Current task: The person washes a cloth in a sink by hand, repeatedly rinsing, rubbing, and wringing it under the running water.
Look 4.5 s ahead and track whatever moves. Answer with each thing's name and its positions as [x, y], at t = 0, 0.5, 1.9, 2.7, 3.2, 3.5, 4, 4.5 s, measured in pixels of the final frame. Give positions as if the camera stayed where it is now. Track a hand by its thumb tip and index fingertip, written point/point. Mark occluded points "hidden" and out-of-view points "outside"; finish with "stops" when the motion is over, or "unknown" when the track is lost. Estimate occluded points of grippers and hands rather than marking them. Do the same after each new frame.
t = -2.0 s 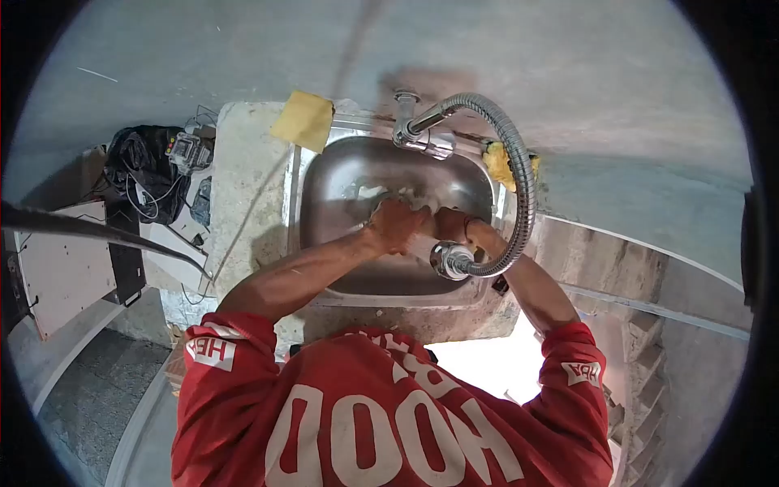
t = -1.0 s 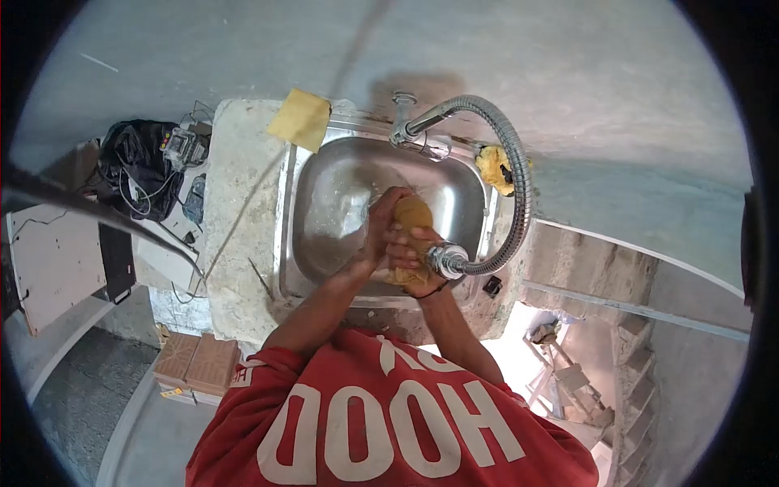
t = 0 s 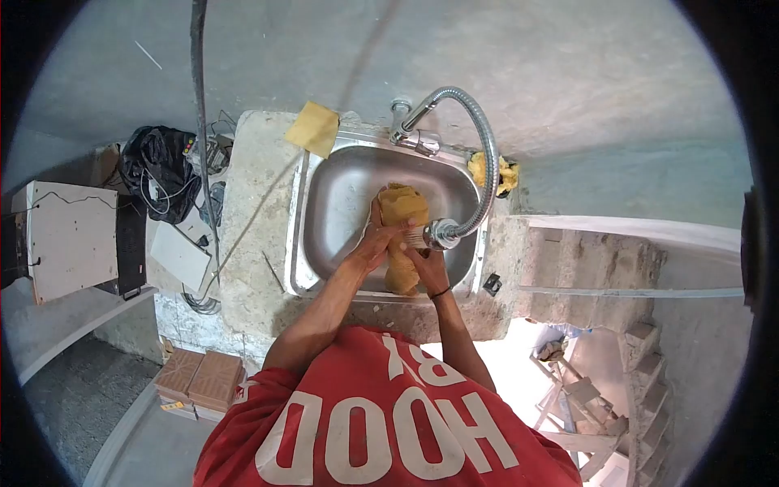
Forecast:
large ragged yellow cloth: [403, 235] [403, 235] [389, 227] [457, 259] [412, 242] [398, 234] [423, 256] [422, 283]
left hand: [413, 220]/[395, 191] [392, 214]/[384, 205] [348, 220]/[354, 212] [401, 232]/[399, 232] [374, 218]/[374, 203] [357, 221]/[352, 201] [372, 235]/[364, 210] [363, 250]/[360, 230]
right hand: [402, 245]/[409, 235] [433, 229]/[429, 224] [420, 240]/[428, 230] [474, 250]/[466, 240] [467, 248]/[459, 242] [450, 245]/[444, 237] [480, 264]/[471, 255] [482, 276]/[467, 269]

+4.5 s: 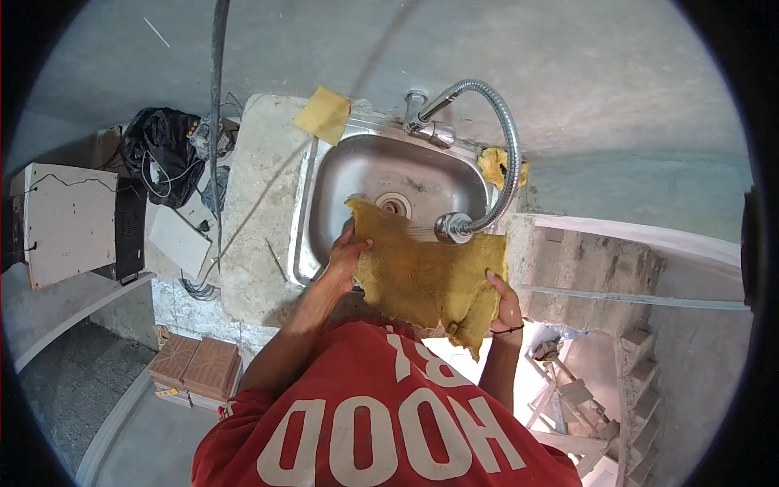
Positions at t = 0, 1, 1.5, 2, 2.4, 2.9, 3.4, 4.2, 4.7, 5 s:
large ragged yellow cloth: [428, 278] [479, 279] [432, 251] [420, 233] [397, 227] [385, 214] [429, 204] [396, 220] stops
left hand: [370, 241]/[367, 220] [383, 233]/[380, 224] [403, 219]/[412, 231] [379, 187]/[426, 196] [377, 218]/[371, 194] [372, 196]/[364, 184] [425, 169]/[423, 162] [363, 259]/[370, 223] [381, 250]/[383, 229] [398, 239]/[390, 224]
right hand: [489, 273]/[474, 265] [519, 273]/[507, 258] [468, 251]/[449, 239] [443, 220]/[420, 214] [395, 231]/[396, 224] [372, 268]/[391, 243] [455, 228]/[463, 212] [405, 263]/[409, 244] [397, 269]/[407, 244] [398, 268]/[401, 240]

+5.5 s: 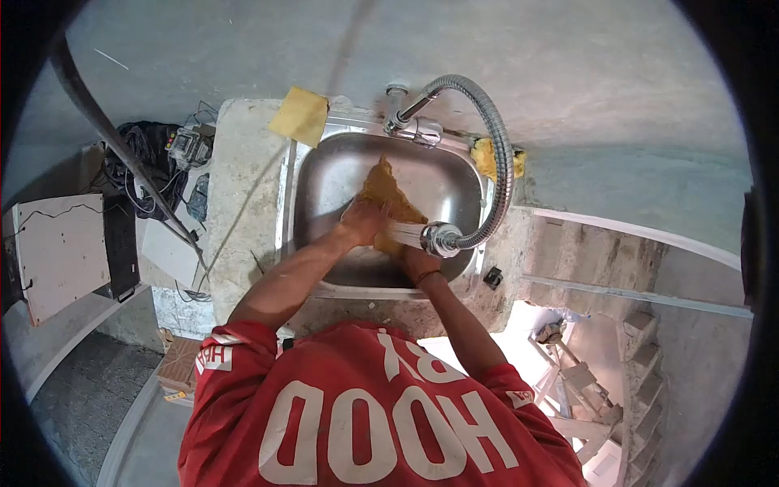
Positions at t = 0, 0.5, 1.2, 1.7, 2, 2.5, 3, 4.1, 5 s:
large ragged yellow cloth: [392, 212] [384, 202] [377, 212] [397, 221] [390, 226] [395, 241] [417, 223] [400, 223] [398, 223]
left hand: [372, 240]/[382, 210] [383, 225]/[389, 205] [373, 191]/[374, 194] [371, 191]/[396, 189] [361, 180]/[404, 179] [395, 250]/[400, 237] [395, 235]/[412, 202] [406, 195]/[402, 188] [413, 260]/[404, 194]
right hand: [393, 261]/[404, 230] [412, 229]/[422, 203] [375, 249]/[386, 237] [399, 250]/[392, 239] [422, 241]/[420, 213] [421, 218]/[411, 195] [423, 246]/[422, 229] [381, 259]/[396, 233] [385, 254]/[394, 225]

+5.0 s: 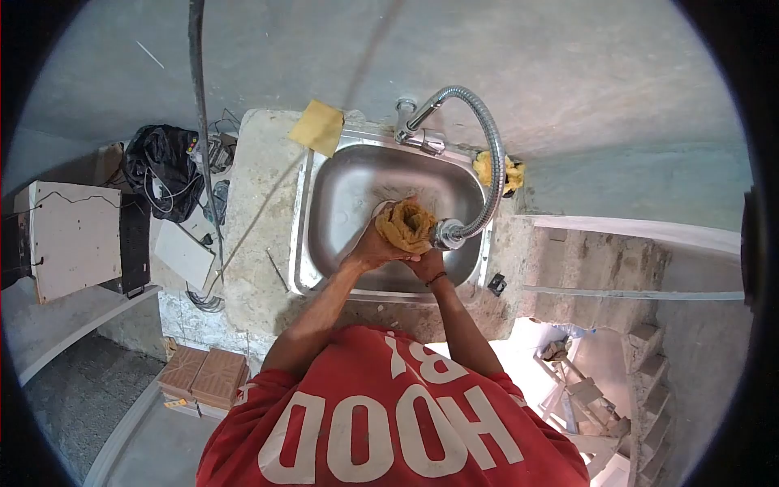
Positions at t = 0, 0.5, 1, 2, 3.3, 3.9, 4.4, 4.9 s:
large ragged yellow cloth: [407, 228] [413, 246] [410, 242] [417, 228] [419, 222] [413, 221] [402, 240] [398, 224]
left hand: [421, 258]/[412, 198] [425, 275]/[421, 219] [422, 265]/[416, 215] [425, 252]/[399, 199] [441, 233]/[414, 195] [432, 234]/[401, 202] [422, 210]/[418, 192] [367, 181]/[388, 177]
right hand: [394, 260]/[402, 233] [400, 256]/[407, 232] [379, 252]/[389, 228] [406, 238]/[418, 217] [429, 245]/[424, 222] [415, 237]/[417, 226] [415, 216]/[422, 209] [401, 265]/[405, 240]

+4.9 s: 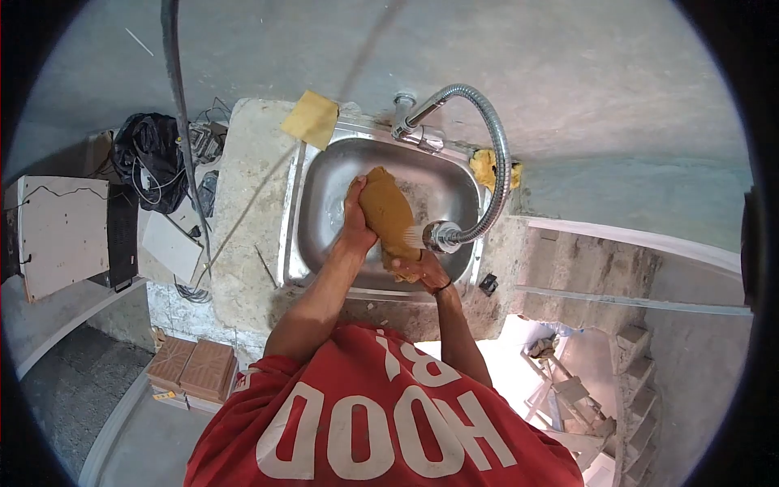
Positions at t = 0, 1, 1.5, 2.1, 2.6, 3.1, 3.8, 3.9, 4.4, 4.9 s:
large ragged yellow cloth: [391, 222] [372, 234] [368, 241] [393, 249] [415, 247] [411, 226] [404, 243] [406, 243] [409, 246] [397, 259]
left hand: [361, 176]/[383, 173] [347, 178]/[386, 183] [366, 189]/[389, 189] [407, 249]/[408, 249] [382, 258]/[408, 219] [411, 229]/[414, 201] [411, 215]/[410, 214] [412, 213]/[410, 209] [414, 222]/[388, 200] [393, 227]/[370, 216]
right hand: [393, 264]/[397, 238] [400, 254]/[405, 226] [392, 271]/[393, 221] [437, 225]/[431, 208] [430, 258]/[424, 252] [420, 232]/[404, 214] [408, 278]/[420, 259] [408, 278]/[424, 256] [404, 281]/[426, 261] [398, 297]/[413, 271]

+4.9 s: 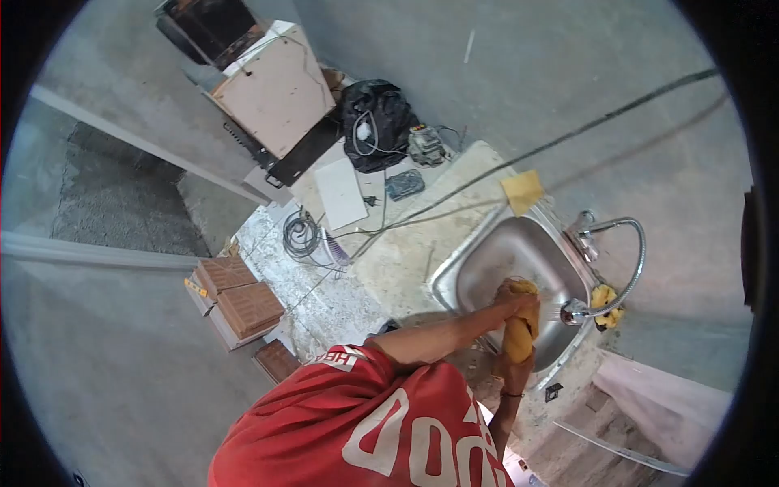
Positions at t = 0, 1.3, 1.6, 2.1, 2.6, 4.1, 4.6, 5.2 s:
large ragged yellow cloth: [520, 323] [530, 331] [540, 325] [553, 333] [556, 335] [582, 338] [530, 308] [526, 306]
left hand: [534, 297]/[518, 282] [533, 294]/[541, 293] [542, 292]/[538, 298] [548, 293]/[546, 297] [531, 302]/[529, 296] [549, 293]/[551, 288] [511, 274]/[519, 283] [493, 292]/[493, 275]
right hand: [503, 350]/[523, 339] [562, 330]/[555, 323] [570, 323]/[570, 315] [587, 343]/[583, 328] [600, 350]/[595, 333] [623, 345]/[614, 328] [509, 302]/[509, 294] [493, 330]/[500, 319]

